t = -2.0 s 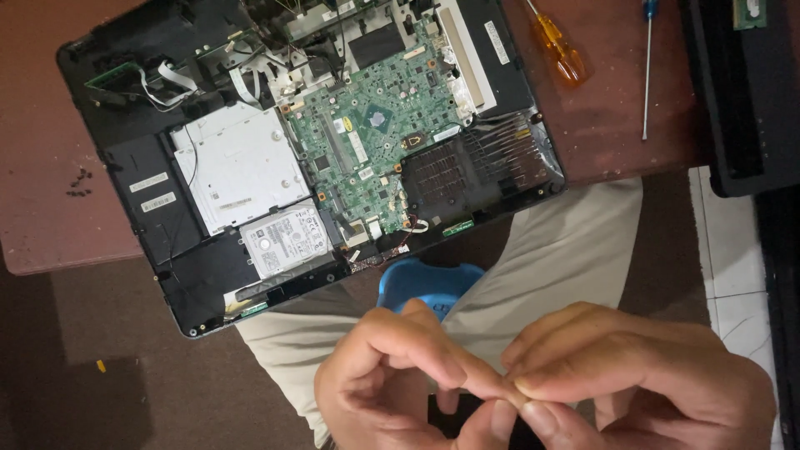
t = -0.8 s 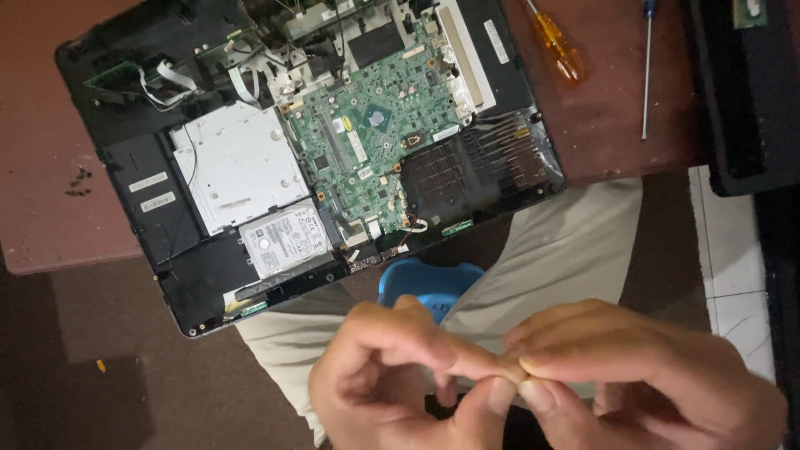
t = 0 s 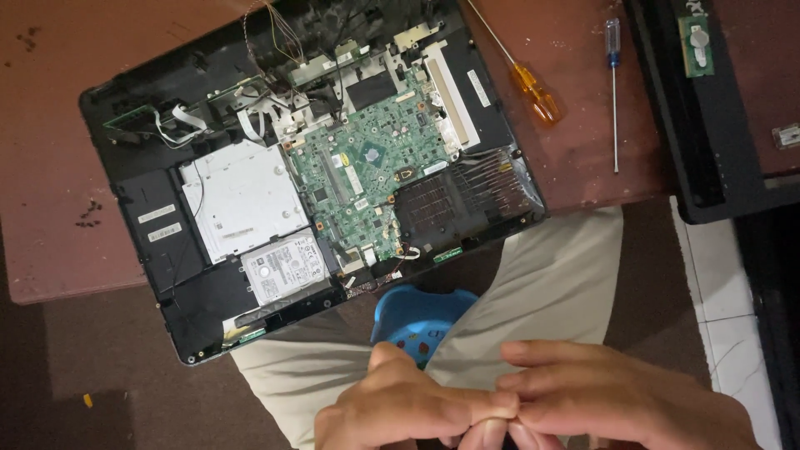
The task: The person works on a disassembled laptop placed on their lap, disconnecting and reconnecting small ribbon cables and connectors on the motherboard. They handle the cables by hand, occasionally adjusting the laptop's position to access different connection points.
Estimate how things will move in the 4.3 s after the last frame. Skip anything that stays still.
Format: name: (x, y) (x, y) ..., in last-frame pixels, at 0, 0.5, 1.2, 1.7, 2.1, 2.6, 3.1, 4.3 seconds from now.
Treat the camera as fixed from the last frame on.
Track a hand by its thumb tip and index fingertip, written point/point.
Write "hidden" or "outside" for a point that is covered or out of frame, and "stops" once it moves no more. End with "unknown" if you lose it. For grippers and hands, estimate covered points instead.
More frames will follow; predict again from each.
left hand: (497, 397)/(502, 411) (490, 372)/(510, 395) (494, 392)/(460, 368) (483, 368)/(453, 353) (434, 375)/(405, 344) (305, 368)/(271, 346) (184, 347)/(150, 365) (262, 342)/(220, 343)
right hand: outside/(536, 409) (517, 361)/(509, 366) (513, 406)/(520, 402) (511, 381)/(537, 383) (571, 298)/(551, 287) (517, 287)/(512, 274) (528, 232)/(529, 223) (513, 244)/(512, 233)

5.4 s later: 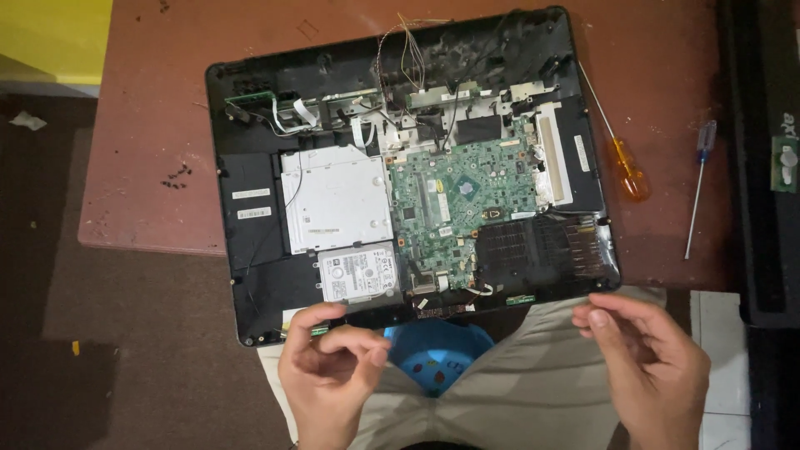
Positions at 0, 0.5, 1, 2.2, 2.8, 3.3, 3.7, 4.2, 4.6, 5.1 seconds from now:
left hand: (381, 345)/(343, 313) (271, 336)/(240, 332) (246, 325)/(214, 333) (272, 337)/(241, 349) (468, 381)/(425, 349) (508, 411)/(460, 386) (519, 419)/(477, 418) (504, 414)/(500, 416) (494, 400)/(490, 372) (486, 396)/(477, 375)
right hand: (595, 313)/(593, 299) (609, 296)/(608, 287) (604, 288)/(602, 277) (610, 279)/(606, 269) (492, 401)/(500, 374) (515, 426)/(526, 413) (523, 430)/(530, 420) (517, 387)/(519, 392) (507, 374)/(507, 380) (507, 368)/(507, 368)

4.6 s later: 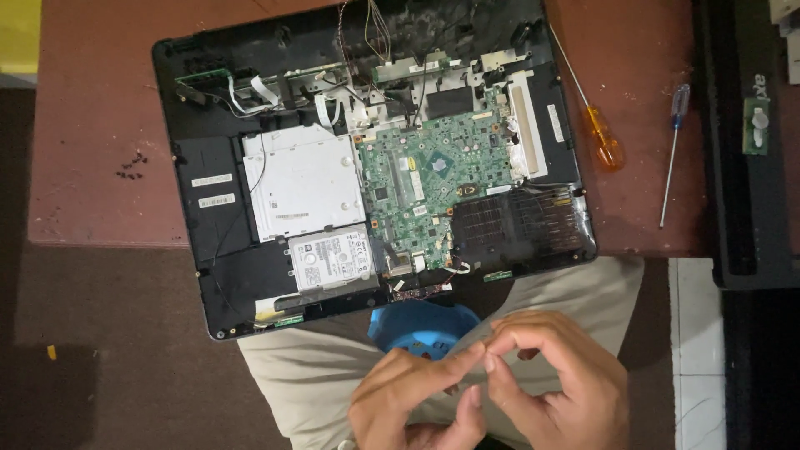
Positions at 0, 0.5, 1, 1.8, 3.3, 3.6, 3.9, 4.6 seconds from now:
left hand: (476, 376)/(472, 348) (469, 372)/(459, 352) (199, 301)/(171, 286) (209, 294)/(197, 277) (312, 350)/(293, 357) (317, 351)/(300, 357) (326, 351)/(290, 344) (323, 346)/(306, 351)
right hand: (490, 350)/(491, 355) (492, 343)/(491, 343) (580, 242)/(590, 223) (623, 206)/(631, 187) (628, 285)/(630, 282) (578, 321)/(580, 323) (582, 311)/(587, 326) (414, 336)/(422, 300)

